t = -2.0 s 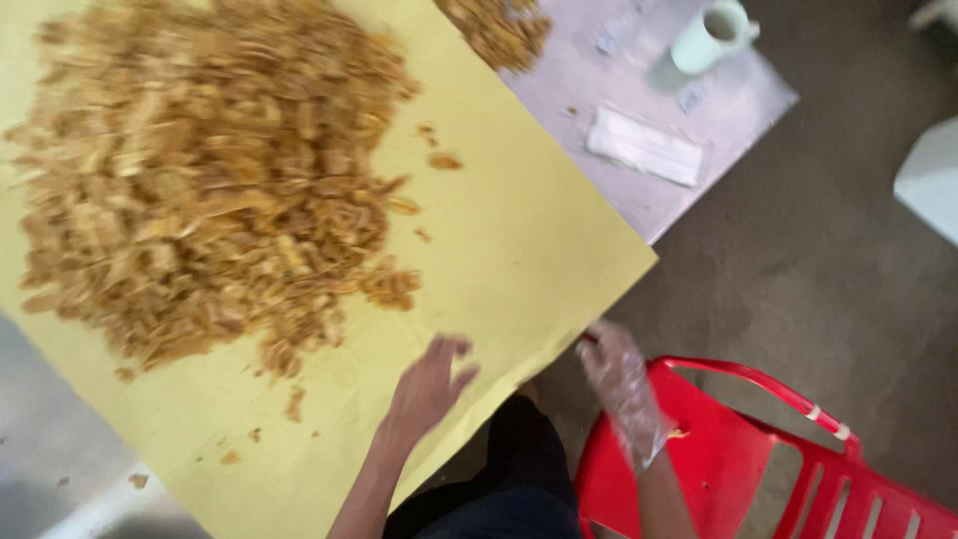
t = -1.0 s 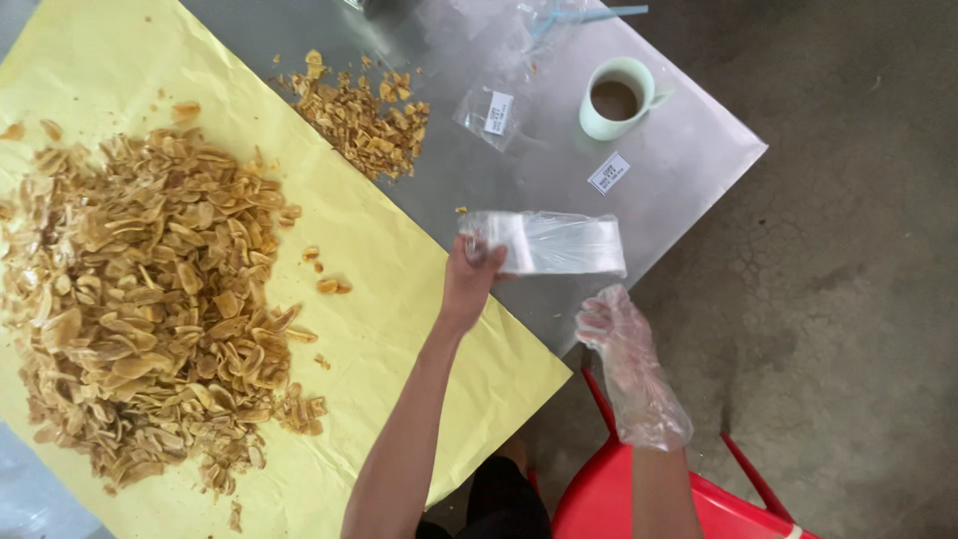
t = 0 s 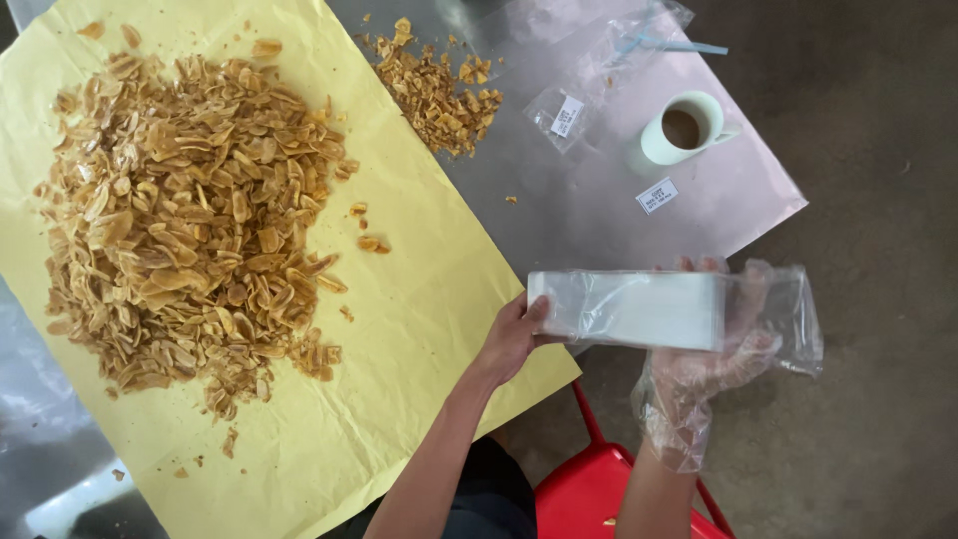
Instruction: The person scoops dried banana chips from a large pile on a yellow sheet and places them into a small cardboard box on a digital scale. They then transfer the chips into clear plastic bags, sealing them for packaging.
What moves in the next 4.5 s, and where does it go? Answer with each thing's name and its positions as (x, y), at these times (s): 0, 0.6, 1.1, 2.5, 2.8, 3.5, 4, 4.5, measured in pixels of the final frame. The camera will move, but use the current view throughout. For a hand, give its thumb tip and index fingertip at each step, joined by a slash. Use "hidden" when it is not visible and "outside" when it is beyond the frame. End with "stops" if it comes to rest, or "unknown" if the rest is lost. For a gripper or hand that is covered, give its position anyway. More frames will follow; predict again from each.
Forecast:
pack of clear plastic bags: (644, 310) (649, 289) (647, 282) (604, 257) stops
clear plastic bag: hidden hidden hidden (434, 373) (420, 359) stops
left hand: (540, 296)/(554, 292) (554, 270)/(549, 272) (543, 268)/(536, 267) (404, 362)/(355, 356) (495, 259)/(496, 244) (526, 232)/(533, 212) (528, 226)/(526, 208) (506, 216)/(498, 207)
right hand: (763, 338)/(749, 272) (703, 294)/(676, 268) (694, 286)/(667, 257) (520, 350)/(532, 334) (580, 304)/(613, 262) (590, 292)/(595, 247) (582, 287)/(586, 250) (583, 282)/(602, 235)

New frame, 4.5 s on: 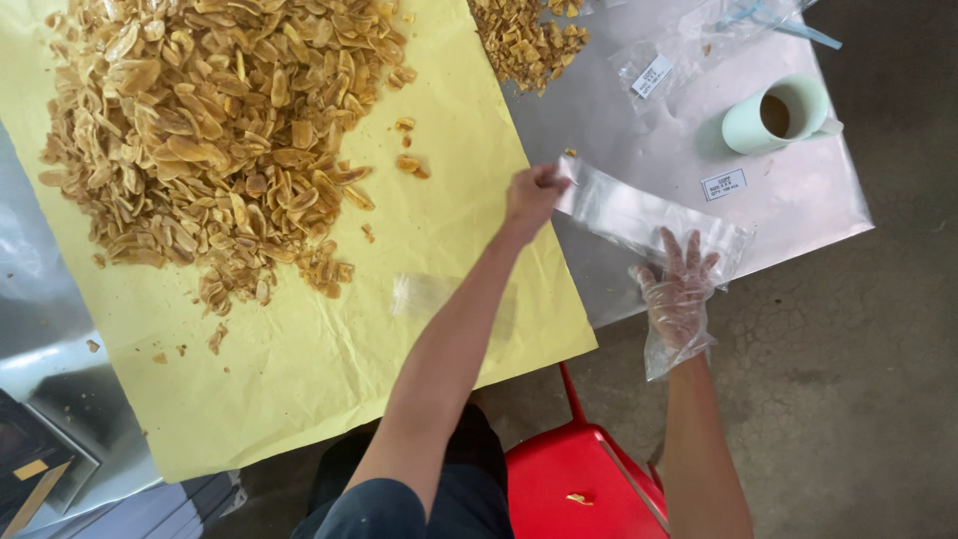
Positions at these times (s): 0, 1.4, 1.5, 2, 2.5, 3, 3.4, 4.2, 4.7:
clear plastic bag: (442, 301) (203, 536) outside outside outside outside outside (25, 515) (55, 457)
small stack of clear plastic bags: (606, 199) (440, 339) stops
left hand: (568, 181)/(559, 169) (142, 496)/(179, 484) (126, 513)/(163, 502) (68, 526)/(84, 505) (28, 528)/outside outside outside (47, 507)/(8, 471) outside
right hand: (628, 272)/(664, 230) (216, 497)/(226, 486) (192, 510)/(204, 498) (126, 535)/(151, 519) (11, 530)/(33, 524) (40, 530)/(32, 515) outside/(6, 533) outside (139, 482)/(144, 449)

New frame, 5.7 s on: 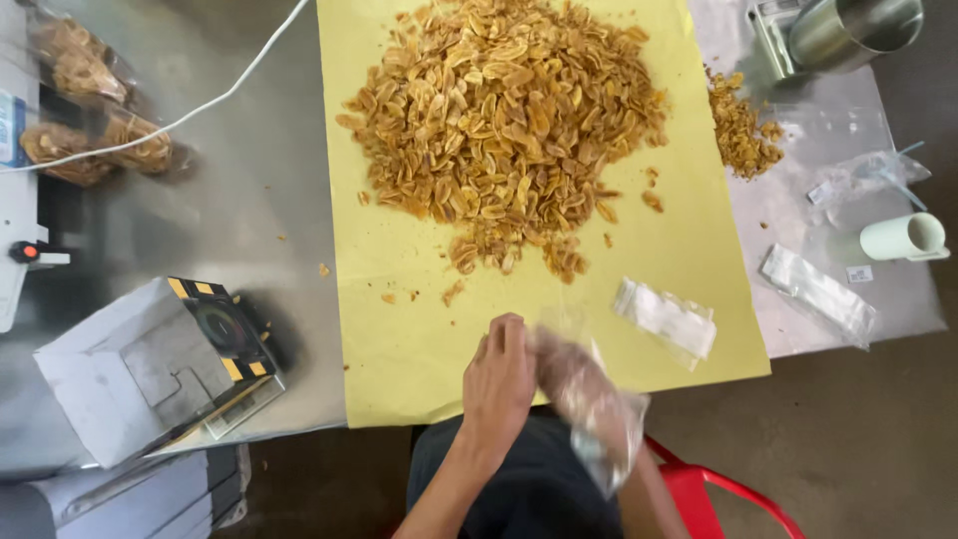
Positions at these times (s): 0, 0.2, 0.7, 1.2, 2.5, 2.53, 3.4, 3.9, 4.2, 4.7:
clear plastic bag: (557, 347) (558, 355) (519, 296) (524, 250) (544, 197) (542, 195) (548, 168) (561, 157) (551, 161) (550, 174)
handful of banana chips: hidden hidden hidden (555, 144) (531, 152) (529, 158) hidden hidden hidden hidden
handful of banana chips: hidden hidden hidden hidden hidden hidden (593, 105) (608, 129) (637, 109) (565, 130)
left hand: (530, 356)/(523, 339) (523, 356)/(531, 345) (507, 339)/(500, 295) (518, 282)/(498, 240) (541, 211)/(510, 166) (541, 212)/(509, 169) (558, 196)/(526, 157) (556, 180)/(531, 142) (547, 184)/(524, 143) (550, 195)/(518, 152)
right hand: (534, 344)/(535, 337) (539, 388)/(540, 383) (591, 236)/(625, 224) (544, 157)/(566, 145) (552, 189)/(542, 158) (559, 181)/(551, 149) (586, 116)/(587, 100) (611, 129)/(610, 123) (640, 116)/(651, 88) (564, 144)/(579, 108)

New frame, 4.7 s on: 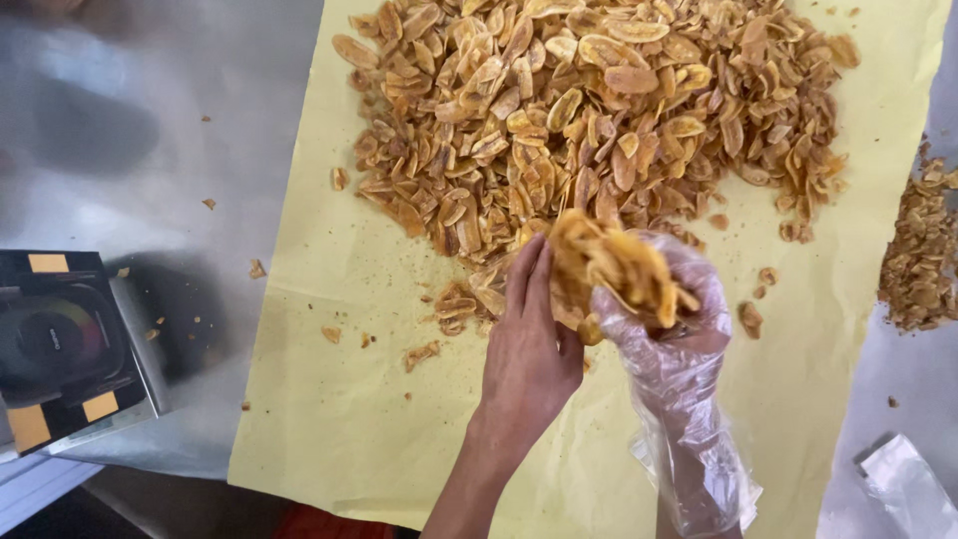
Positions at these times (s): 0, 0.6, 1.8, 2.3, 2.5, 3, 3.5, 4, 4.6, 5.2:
clear plastic bag: (572, 292) (540, 286) (495, 327) (345, 352) (199, 346) (193, 344) (270, 336) stops
small stack of clear plastic bags: (692, 476) (692, 476) (692, 476) (692, 476) (692, 476) (692, 476) (692, 476) (695, 420) (730, 460) (702, 445)
handful of banana chips: (617, 273) (534, 275) hidden hidden hidden hidden hidden hidden hidden hidden
left hand: (555, 333)/(536, 248) (511, 320)/(505, 261) (472, 369)/(459, 280) (329, 415)/(290, 338) (196, 423)/(109, 366) (176, 382)/(126, 357) (274, 400)/(225, 375) (584, 420)/(581, 376) (694, 423)/(696, 420) (672, 436)/(661, 416)
right hand: (604, 294)/(654, 249) (650, 278)/(638, 232) (599, 269)/(616, 248) (591, 275)/(609, 254) (591, 275)/(609, 255) (593, 277)/(615, 254) (681, 406)/(712, 381) (672, 459)/(727, 416) (724, 483)/(779, 472) (701, 436)/(689, 440)

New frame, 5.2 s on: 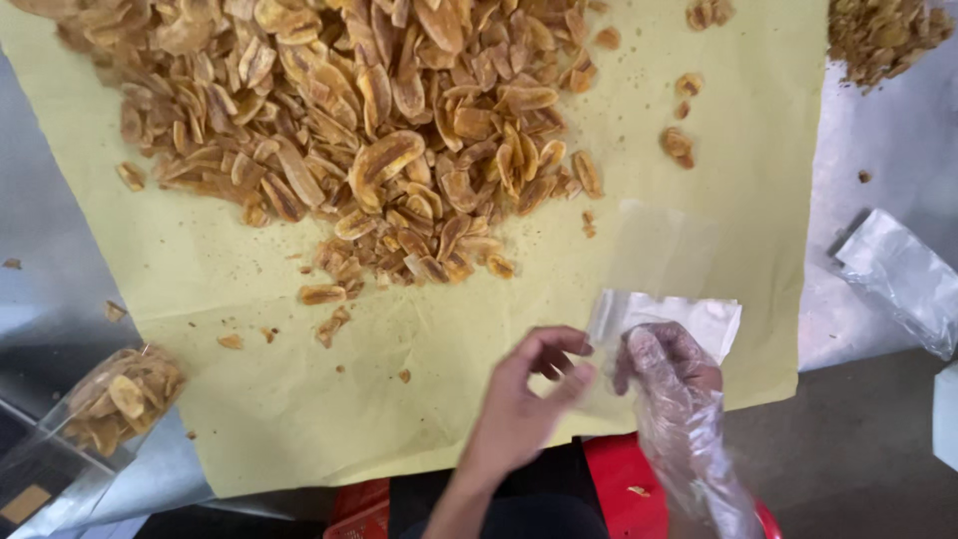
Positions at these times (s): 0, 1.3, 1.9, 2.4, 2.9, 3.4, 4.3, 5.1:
clear plastic bag: (636, 292) (554, 369) (516, 357) (447, 298) (527, 270) (497, 299) (541, 265) (436, 334)
left hand: (592, 366)/(584, 339) (535, 359)/(502, 355) (469, 349)/(485, 335) (547, 403)/(538, 370) (579, 435)/(562, 436) (527, 393)/(516, 385) (573, 432)/(551, 421) (406, 372)/(405, 371)
right hand: (641, 343)/(630, 347) (562, 355)/(579, 337) (540, 381)/(539, 385) (570, 390)/(537, 354) (556, 376)/(540, 331) (539, 371)/(525, 330) (556, 355)/(550, 317) (583, 341)/(567, 324)

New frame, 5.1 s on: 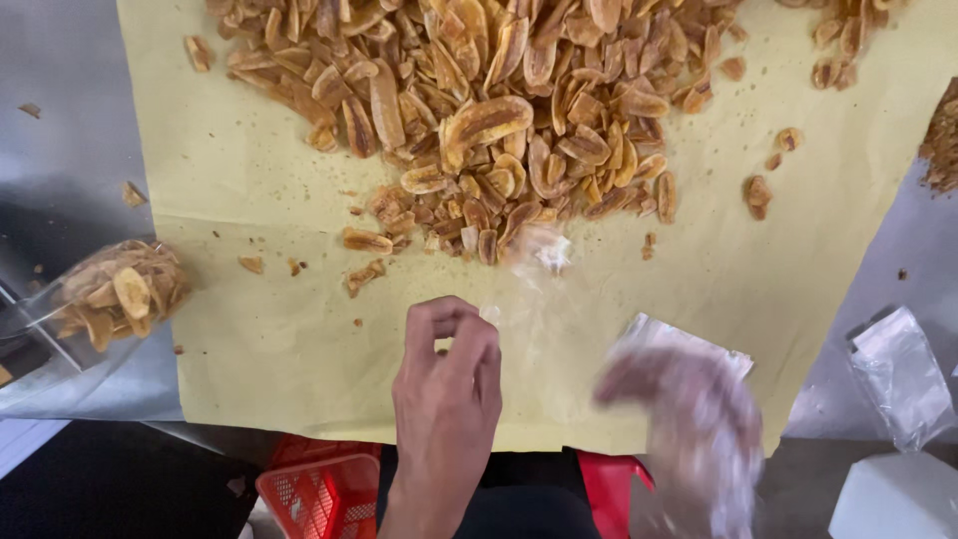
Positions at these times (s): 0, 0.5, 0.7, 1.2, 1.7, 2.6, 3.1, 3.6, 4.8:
clear plastic bag: (527, 307) (520, 323) (529, 321) (550, 276) (537, 292) (371, 325) (350, 260) (480, 241) (524, 182)
handful of banana chips: hidden (613, 61) (620, 71) (823, 225) (608, 309) (363, 326) hidden hidden hidden
handful of banana chips: hidden hidden hidden hidden hidden (473, 115) (585, 108) (545, 245) (520, 176)
left hand: (485, 339)/(489, 338) (466, 365)/(462, 384) (471, 370)/(514, 345) (529, 308)/(518, 214) (537, 329)/(523, 211) (359, 410)/(339, 311) (361, 336)/(324, 222) (545, 290)/(486, 157) (518, 261)/(484, 151)
right hand: (680, 345)/(652, 325) (653, 66)/(577, 38) (557, 64)/(532, 61) (822, 160)/(802, 136) (552, 340)/(639, 272) (504, 103)/(534, 81) (573, 114)/(614, 97) (492, 254)/(532, 207) (586, 81)/(609, 53)

